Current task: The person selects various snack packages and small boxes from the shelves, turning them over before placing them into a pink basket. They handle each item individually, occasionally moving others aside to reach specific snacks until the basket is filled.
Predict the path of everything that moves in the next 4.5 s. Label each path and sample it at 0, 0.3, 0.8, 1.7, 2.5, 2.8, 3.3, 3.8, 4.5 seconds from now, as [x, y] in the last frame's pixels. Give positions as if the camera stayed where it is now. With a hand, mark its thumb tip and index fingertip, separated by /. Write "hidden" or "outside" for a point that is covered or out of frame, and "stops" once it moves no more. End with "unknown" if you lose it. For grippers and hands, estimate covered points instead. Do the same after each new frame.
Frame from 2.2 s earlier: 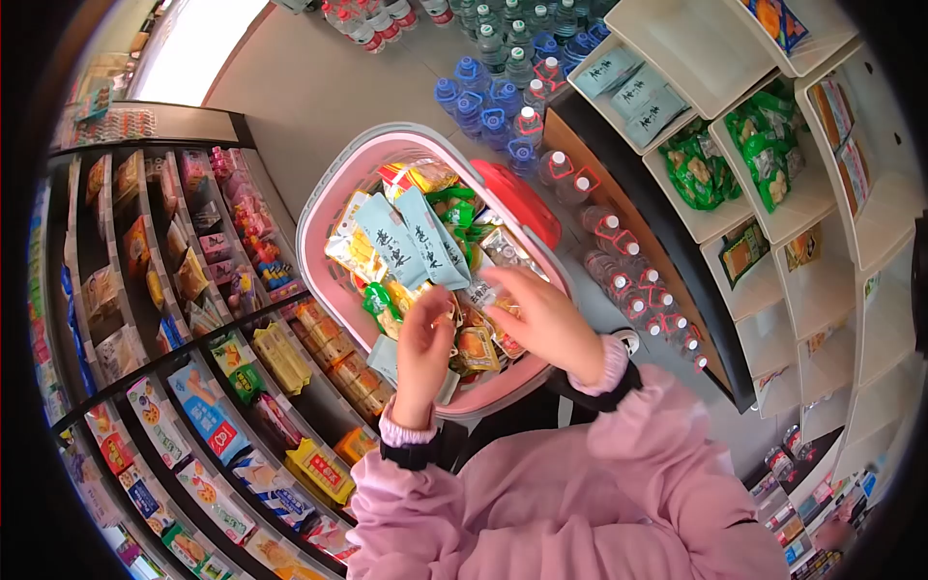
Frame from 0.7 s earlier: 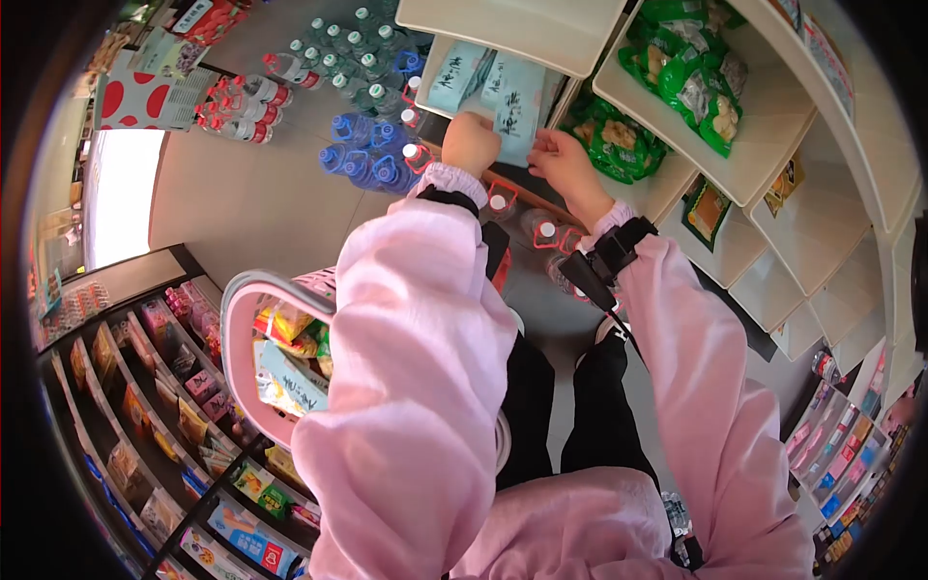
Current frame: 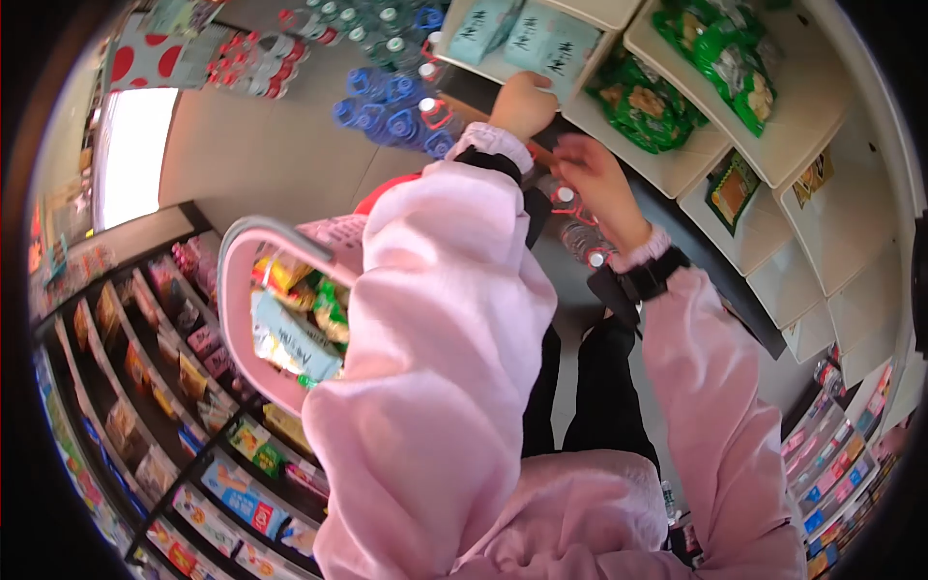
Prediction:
light blue snack packet: [296, 341] [296, 341] [296, 341] [296, 341] [296, 341] [296, 341] [290, 338] [281, 328] [530, 64]
green snack pouch with clear window: [332, 310] [332, 310] [332, 310] [446, 363] [762, 90] [747, 93] stops
left hand: [548, 101]/[544, 88] [484, 252]/[497, 214] [357, 425]/[348, 404] [412, 411]/[404, 369] [778, 109]/[763, 70] [529, 357]/[535, 327] [302, 373]/[291, 360] [296, 383]/[286, 366] [500, 90]/[496, 77]
right hand: [561, 168]/[559, 143] [528, 319]/[521, 285] [363, 379]/[351, 346] [498, 416]/[496, 395] [795, 189]/[799, 151] [619, 356]/[621, 317] [329, 373]/[316, 348] [328, 378]/[314, 348] [534, 119]/[541, 98]

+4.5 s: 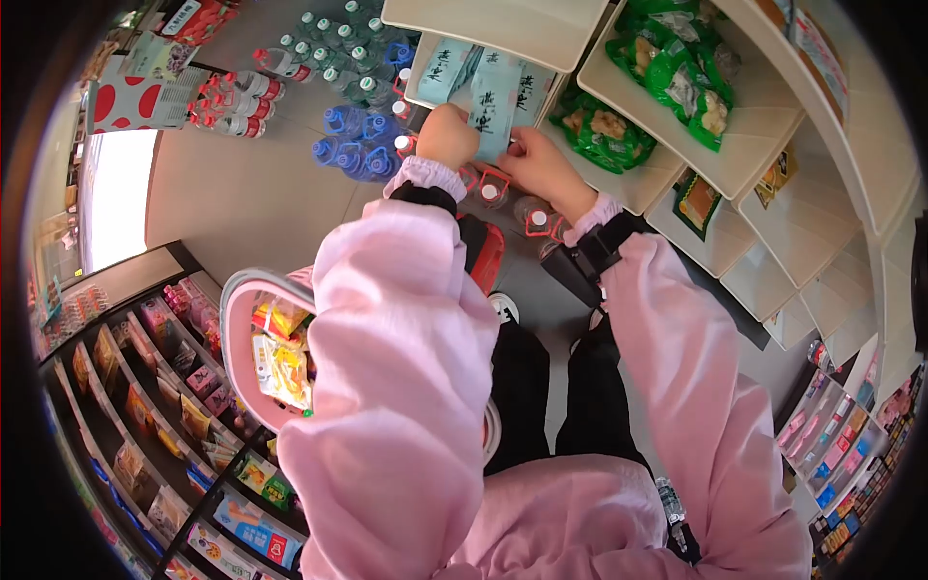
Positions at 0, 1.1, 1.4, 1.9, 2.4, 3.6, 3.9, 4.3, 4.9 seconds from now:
light blue snack packet: [493, 104] [480, 82] [480, 82] [480, 82] [480, 82] [480, 82] [480, 82] hidden hidden
light blue snack packet: [369, 460] [369, 460] [369, 460] [378, 458] [378, 472] [606, 293] [543, 200] [490, 94] [480, 78]
left hand: [467, 132]/[462, 119] [525, 303]/[527, 267] [411, 455]/[408, 436] [350, 481]/[355, 486] [342, 487]/[351, 491] [621, 323]/[607, 306] [533, 203]/[523, 201] [472, 110]/[466, 98] [465, 104]/[459, 88]
right hand: [499, 161]/[505, 138] [545, 351]/[533, 341] [467, 451]/[451, 444] [393, 491]/[384, 481] [387, 489]/[372, 467] [659, 330]/[648, 319] [580, 227]/[575, 225] [495, 132]/[494, 119] [496, 144]/[487, 134]

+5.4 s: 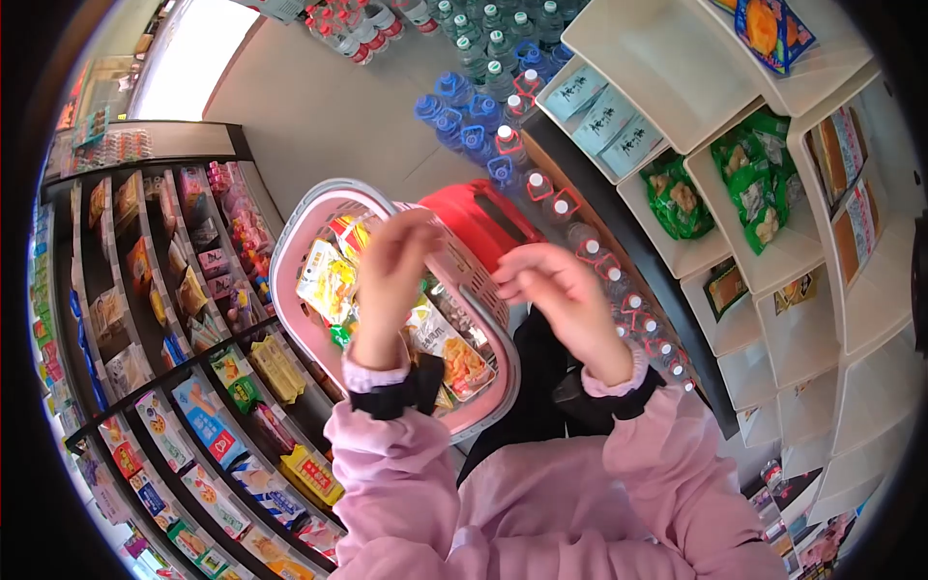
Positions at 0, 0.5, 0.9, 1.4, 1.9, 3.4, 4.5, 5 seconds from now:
green snack pouch with clear window: [398, 275] [397, 273] [400, 276] [582, 313] [775, 200] [759, 193] hidden hidden
white and orange snack pouch: [448, 352] hidden hidden hidden hidden [428, 352] [769, 455] [805, 399]
left hand: [424, 231]/[432, 214] [384, 298]/[370, 280] [378, 290]/[370, 274] [559, 360]/[545, 295] [769, 176]/[758, 156] [436, 402]/[425, 385] [754, 457]/[757, 446] [801, 394]/[806, 385]
right hand: [525, 275]/[507, 262] [403, 314]/[409, 279] [410, 317]/[419, 286] [607, 373]/[628, 328] [776, 224]/[789, 199] [456, 394]/[456, 376] [766, 470]/[766, 458] [805, 399]/[807, 393]

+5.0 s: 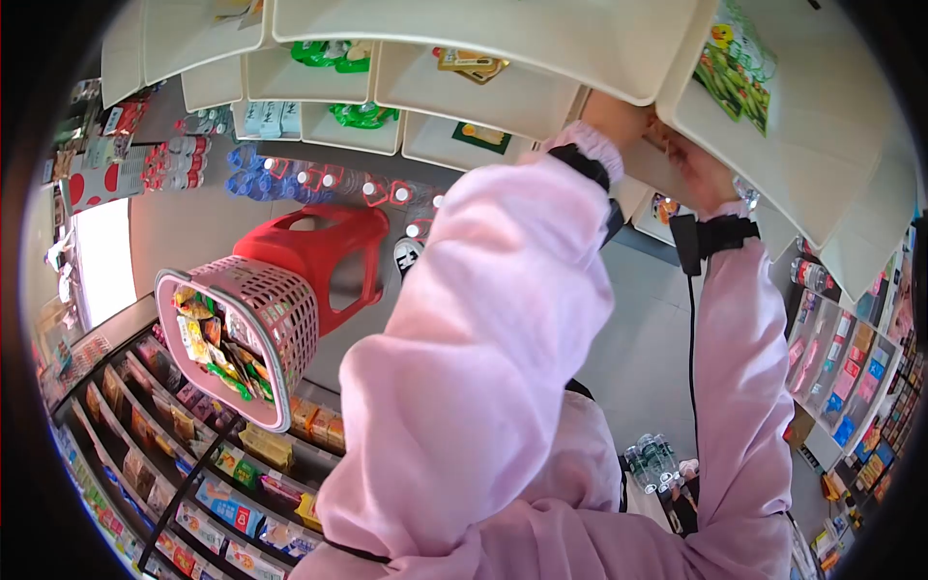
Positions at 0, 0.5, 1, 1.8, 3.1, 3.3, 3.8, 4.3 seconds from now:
white and orange snack pouch: [657, 132] [636, 114] stops
silvery clear snack packet: [236, 319] [236, 319] [236, 319] [225, 322] [667, 302] [693, 290] [763, 225] [742, 195]
left hand: [639, 129]/[641, 115] [467, 277]/[476, 259] [210, 334]/[207, 322] [213, 304]/[214, 305] [644, 278]/[640, 264] [679, 276]/[672, 258] [748, 233]/[747, 205] [683, 298]/[689, 283]
right hand: [675, 137]/[673, 129] [600, 196]/[601, 170] [218, 369]/[204, 348] [230, 349]/[230, 332] [690, 326]/[678, 306] [717, 319]/[708, 298] [779, 247]/[774, 237] [745, 255]/[745, 238]

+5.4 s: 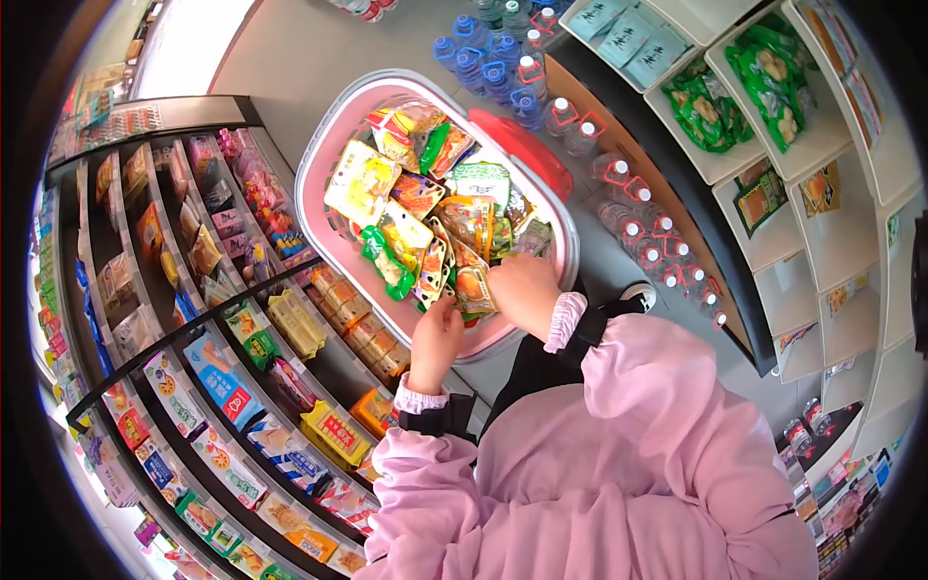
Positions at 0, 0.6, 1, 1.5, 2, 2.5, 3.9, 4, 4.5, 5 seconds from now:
green snack pouch with clear window: [387, 262] [387, 262] [387, 262] [387, 262] [387, 262] [387, 262] [396, 249] [426, 248] [748, 145] [789, 126]
gold snack packet: [474, 289] [469, 288] [621, 246] [817, 262] [823, 228] [827, 199] stops
left hand: [457, 314]/[453, 301] [470, 321]/[473, 321] [616, 275]/[621, 251] [818, 267]/[817, 254] [833, 223]/[838, 204] [791, 281]/[807, 261] [395, 285]/[375, 266] [411, 268]/[374, 250] [755, 138]/[747, 124] [799, 125]/[802, 115]
right hand: [501, 288]/[509, 291] [482, 297]/[488, 300] [678, 296]/[675, 285] [815, 316]/[811, 304] [841, 253]/[839, 243] [784, 286]/[790, 265] [417, 282]/[427, 271] [458, 268]/[459, 255] [766, 190]/[756, 171] [797, 161]/[801, 149]

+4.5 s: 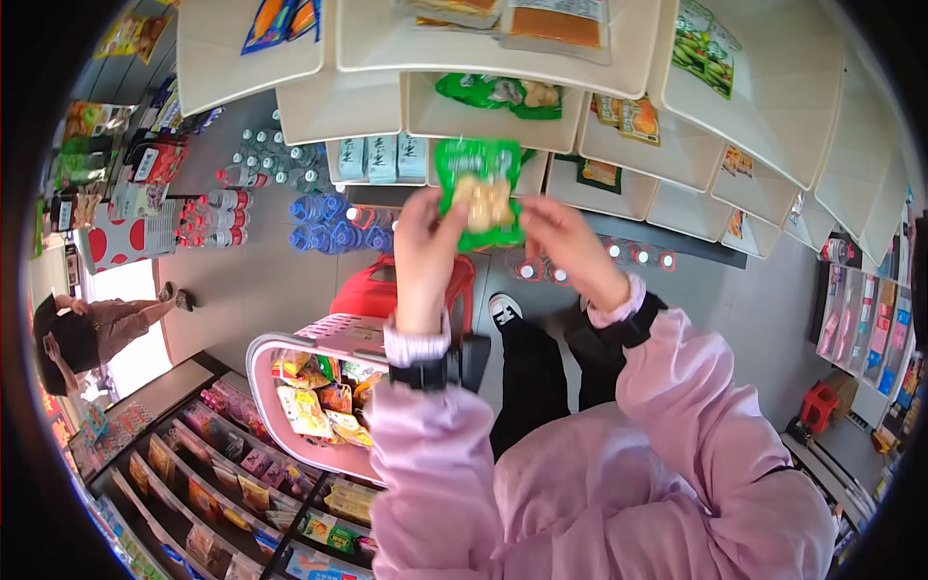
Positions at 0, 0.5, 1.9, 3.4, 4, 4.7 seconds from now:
green snack pouch with clear window: [478, 194] [528, 100] [527, 84] stops
green and white bean packet: hidden hidden [356, 377] [798, 297] [760, 53] [751, 82]
left hand: [460, 203]/[454, 189] [534, 89]/[532, 73] [394, 412]/[389, 409] [775, 324]/[767, 283] [739, 75]/[717, 51] [448, 412]/[444, 397]
right hand: [521, 219]/[509, 204] [550, 136]/[555, 109] [399, 415]/[396, 406] [801, 342]/[796, 296] [797, 123]/[789, 84] [512, 394]/[499, 381]

